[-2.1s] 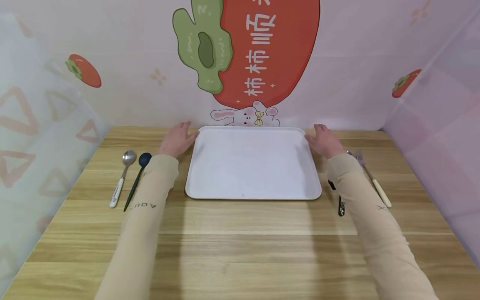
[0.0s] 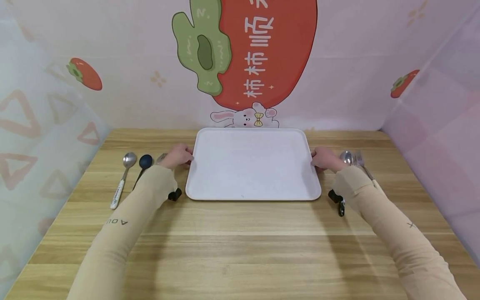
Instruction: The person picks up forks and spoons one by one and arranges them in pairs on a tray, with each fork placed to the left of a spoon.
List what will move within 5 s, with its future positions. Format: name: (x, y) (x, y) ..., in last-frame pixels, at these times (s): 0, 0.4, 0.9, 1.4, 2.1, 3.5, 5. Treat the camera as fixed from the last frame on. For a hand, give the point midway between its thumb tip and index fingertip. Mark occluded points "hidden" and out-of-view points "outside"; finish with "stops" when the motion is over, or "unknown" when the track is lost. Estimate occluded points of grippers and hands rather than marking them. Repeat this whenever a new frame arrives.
white rectangular tray: (253, 163) (253, 167) (252, 174) (252, 182) (251, 190) stops
green-handled fork: (158, 163) (158, 163) (158, 163) (158, 163) (158, 163) (158, 163) (155, 181)
left hand: (188, 159) (187, 162) (185, 168) (182, 174) (181, 183) (176, 176) (149, 185)
right hand: (310, 161) (311, 165) (313, 172) (313, 180) (314, 189) stops

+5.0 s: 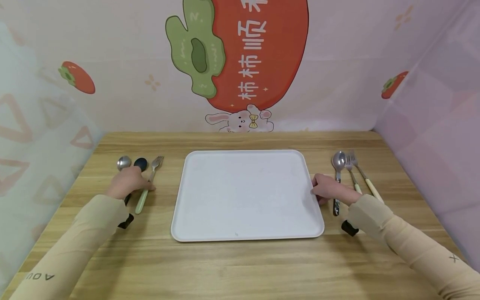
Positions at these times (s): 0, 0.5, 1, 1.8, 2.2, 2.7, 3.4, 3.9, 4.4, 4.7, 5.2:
green-handled fork: (149, 183) (150, 183) (150, 183) (167, 181) (181, 183) (189, 184) (194, 188) stops
left hand: (144, 188) (145, 190) (145, 188) (162, 185) (175, 189) (185, 191) (190, 193) (190, 192) (189, 192) (189, 192) (185, 186)

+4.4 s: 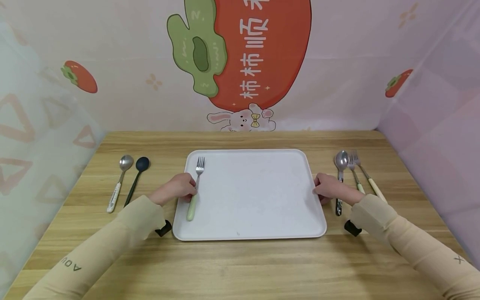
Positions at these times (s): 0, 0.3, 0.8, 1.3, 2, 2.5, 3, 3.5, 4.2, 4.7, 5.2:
dark navy spoon: (135, 182) (135, 182) (135, 182) (135, 182) (135, 182) (136, 184) (134, 184) (135, 184) (154, 185) (169, 183) (181, 182)
left hand: (190, 191) (191, 191) (186, 185) (165, 177) (141, 175) (134, 175) (131, 176) (130, 182) (151, 182) (167, 179) (180, 178)

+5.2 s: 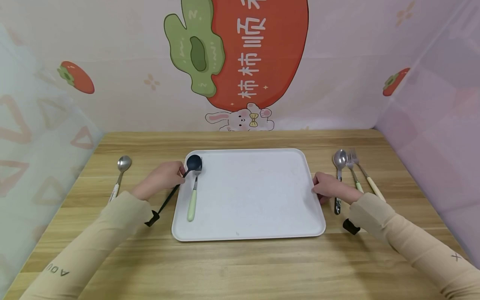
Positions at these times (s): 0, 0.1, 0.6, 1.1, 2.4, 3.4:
dark navy spoon: (179, 182) (182, 182) (195, 186) (205, 184) (214, 184) (213, 184)
left hand: (178, 178) (182, 178) (193, 180) (202, 180) (207, 181) (177, 178)

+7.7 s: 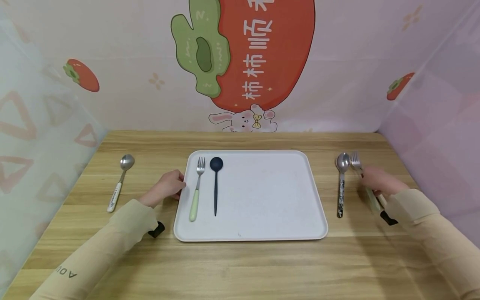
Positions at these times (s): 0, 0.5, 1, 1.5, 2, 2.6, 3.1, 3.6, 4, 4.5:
green-handled fork: hidden (353, 183) (343, 183) (335, 183) (320, 181) (301, 188) (288, 189) (273, 187) (260, 184) (244, 183)

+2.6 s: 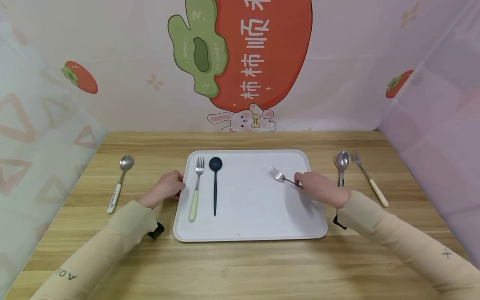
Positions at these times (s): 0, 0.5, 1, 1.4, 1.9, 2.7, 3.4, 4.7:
green-handled fork: (300, 187) (287, 188) (272, 186) (259, 184) (243, 183) (234, 187) stops
right hand: (296, 187) (284, 189) (268, 190) (255, 185) (238, 185) (229, 192) (230, 193) (244, 193)

